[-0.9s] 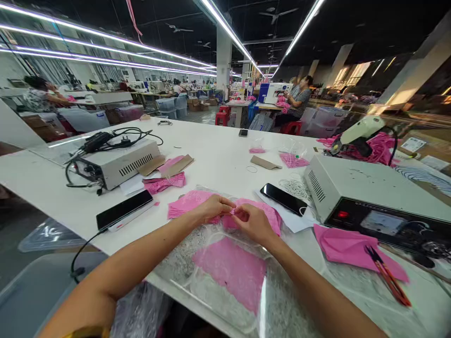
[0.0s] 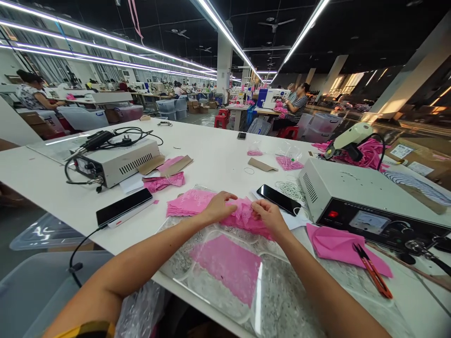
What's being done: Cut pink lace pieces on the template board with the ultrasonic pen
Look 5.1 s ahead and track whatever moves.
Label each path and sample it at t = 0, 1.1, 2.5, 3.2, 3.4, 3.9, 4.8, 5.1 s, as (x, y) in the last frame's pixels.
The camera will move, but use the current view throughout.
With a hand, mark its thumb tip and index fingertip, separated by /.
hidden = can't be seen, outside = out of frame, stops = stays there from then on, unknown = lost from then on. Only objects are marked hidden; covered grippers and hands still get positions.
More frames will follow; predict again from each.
pink lace piece: (247, 213) (325, 274) (318, 310) (328, 313) stops
pink lace piece: (229, 266) (229, 266) (229, 266) (236, 258) (237, 258) (238, 264) stops
pink mesh fabric piece: (343, 247) (343, 247) (343, 247) (343, 247) (343, 247) (343, 247) (339, 235) (345, 238)
left hand: (238, 205)/(237, 199) (273, 235)/(269, 234) (256, 259)/(258, 266) (224, 277)/(224, 282) (225, 275)/(223, 281) (212, 295)/(194, 304) (314, 241)/(321, 245) (325, 243)/(326, 243)
right hand: (249, 200)/(251, 209) (363, 294)/(362, 304) outside (234, 281)/(231, 286) (236, 282)/(228, 285) (255, 278)/(241, 275) (332, 246)/(326, 249) (335, 245)/(327, 249)

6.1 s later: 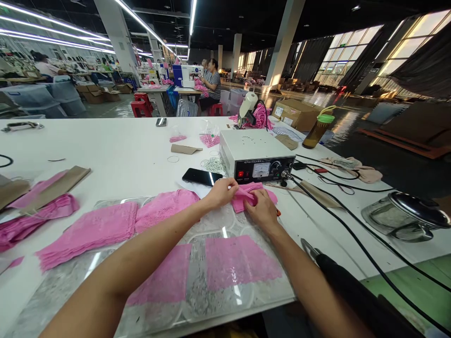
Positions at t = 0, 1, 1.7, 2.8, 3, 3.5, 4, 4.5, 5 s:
pink mesh fabric piece: (247, 194) (235, 200) (237, 241) (250, 256) (235, 251) (236, 250) (239, 270) stops
pink mesh fabric piece: hidden hidden hidden hidden hidden hidden (240, 264) (170, 280) (150, 286)
left hand: (242, 188)/(240, 185) (224, 189)/(215, 195) (213, 242)/(215, 248) (254, 277)/(249, 283) (267, 277)/(265, 274) (267, 271)/(265, 272) (260, 253)/(258, 259) (166, 246)/(162, 255) (127, 275)/(132, 282)
right hand: (246, 200)/(247, 195) (247, 200)/(249, 192) (261, 232)/(255, 233) (289, 272)/(282, 274) (289, 277)/(282, 280) (288, 279)/(281, 279) (288, 280)/(281, 279) (253, 268)/(249, 265) (201, 267)/(201, 268)

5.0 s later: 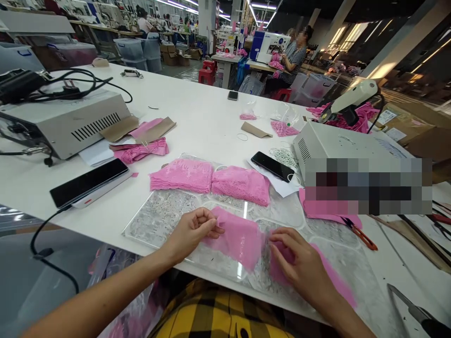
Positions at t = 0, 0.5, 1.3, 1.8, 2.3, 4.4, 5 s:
pink mesh fabric piece: (235, 237) (230, 233) (227, 234) (230, 237) (231, 237) (228, 223) (228, 223)
left hand: (223, 219)/(214, 225) (205, 229)/(197, 238) (195, 219)/(202, 215) (217, 216)/(219, 220) (215, 215)/(217, 219) (247, 284)/(258, 254) (277, 276)/(295, 261)
right hand: (272, 245)/(268, 244) (263, 227)/(262, 233) (254, 258)/(249, 265) (255, 259)/(248, 266) (255, 259)/(248, 264) (338, 283)/(327, 270) (389, 308)/(369, 290)

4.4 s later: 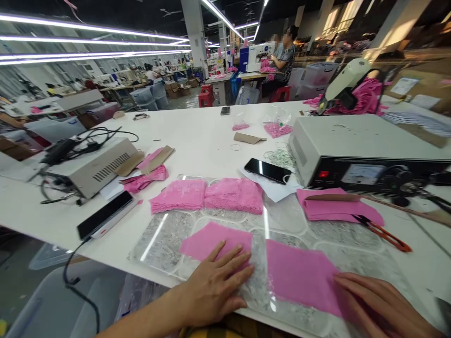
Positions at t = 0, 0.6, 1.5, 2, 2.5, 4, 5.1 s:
pink mesh fabric piece: (303, 277) (303, 277) (311, 271) (313, 272) (311, 272) (326, 273) (326, 274)
left hand: (241, 303)/(252, 268) (273, 292)/(292, 273) (277, 291)/(294, 272) (278, 290)/(294, 272) (276, 287)/(292, 271) (326, 300)/(349, 284) (338, 309)/(358, 287)
right hand: (348, 298)/(334, 282) (423, 332)/(386, 306) (377, 304)/(375, 309) (388, 302)/(382, 305) (383, 293)/(379, 299) (392, 297)/(385, 297) outside/(386, 311)

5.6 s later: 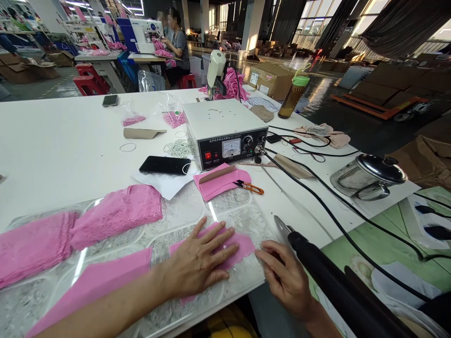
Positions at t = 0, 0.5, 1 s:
black ultrasonic cutting pen: (330, 284) (345, 289) (341, 264)
right hand: (269, 261)/(256, 253) (293, 254)/(318, 237) (350, 253)/(339, 242)

